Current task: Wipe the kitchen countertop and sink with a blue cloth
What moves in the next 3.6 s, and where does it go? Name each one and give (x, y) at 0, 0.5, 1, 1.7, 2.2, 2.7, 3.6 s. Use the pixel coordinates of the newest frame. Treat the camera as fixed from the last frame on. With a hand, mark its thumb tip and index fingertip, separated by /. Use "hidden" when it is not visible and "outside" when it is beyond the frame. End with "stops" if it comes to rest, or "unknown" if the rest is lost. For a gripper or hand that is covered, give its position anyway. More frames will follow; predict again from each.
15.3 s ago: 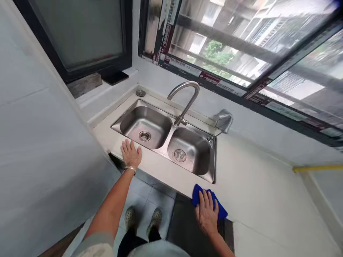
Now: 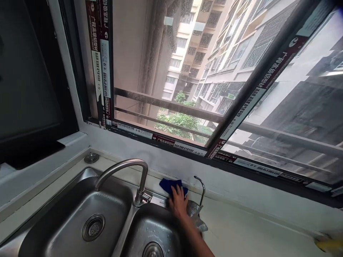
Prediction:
blue cloth: (173, 188) (173, 187) (173, 187) (178, 186) (192, 191) (172, 184) (146, 175)
right hand: (173, 195)/(171, 185) (211, 245)/(205, 233) (212, 240)/(215, 226) (214, 241)/(219, 227) (215, 241)/(219, 227) stops

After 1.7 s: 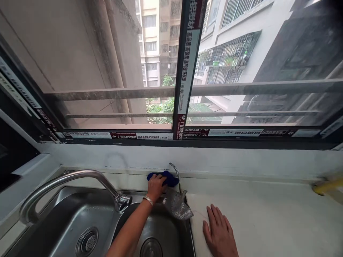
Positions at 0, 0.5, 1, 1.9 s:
blue cloth: (163, 178) (178, 179) (156, 178) (127, 178)
left hand: (166, 186)/(166, 179) (182, 183)/(182, 180) (155, 184)/(158, 177) (136, 179)/(132, 175)

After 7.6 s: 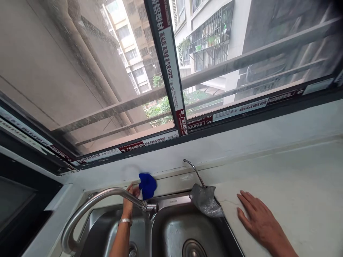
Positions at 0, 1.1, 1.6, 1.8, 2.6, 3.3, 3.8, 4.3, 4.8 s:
blue cloth: (147, 185) (150, 181) (172, 179) (184, 174) (166, 179) (201, 172) (213, 173) stops
left hand: (133, 186)/(134, 185) (155, 180)/(150, 174) (175, 176)/(170, 173) (190, 175)/(185, 171) (172, 177)/(169, 174) (207, 172)/(205, 169) (209, 172)/(207, 158) (176, 177)/(179, 178) (175, 175)/(177, 177)

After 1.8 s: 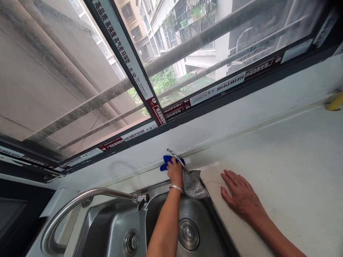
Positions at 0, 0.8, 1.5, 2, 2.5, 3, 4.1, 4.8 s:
blue cloth: (172, 163) (155, 171) (187, 158) (198, 158) (197, 157) (197, 157) (205, 155) (231, 141)
left hand: (178, 163)/(174, 160) (161, 168)/(158, 165) (193, 158)/(192, 155) (194, 157)/(192, 145) (165, 168)/(168, 167) (164, 165)/(166, 167) stops
right hand: (224, 187)/(222, 173) (224, 187)/(221, 173) (224, 186)/(222, 172) (224, 186)/(222, 173) (224, 186)/(222, 173) (225, 187)/(222, 174) (205, 157)/(203, 153) (233, 137)/(237, 137)

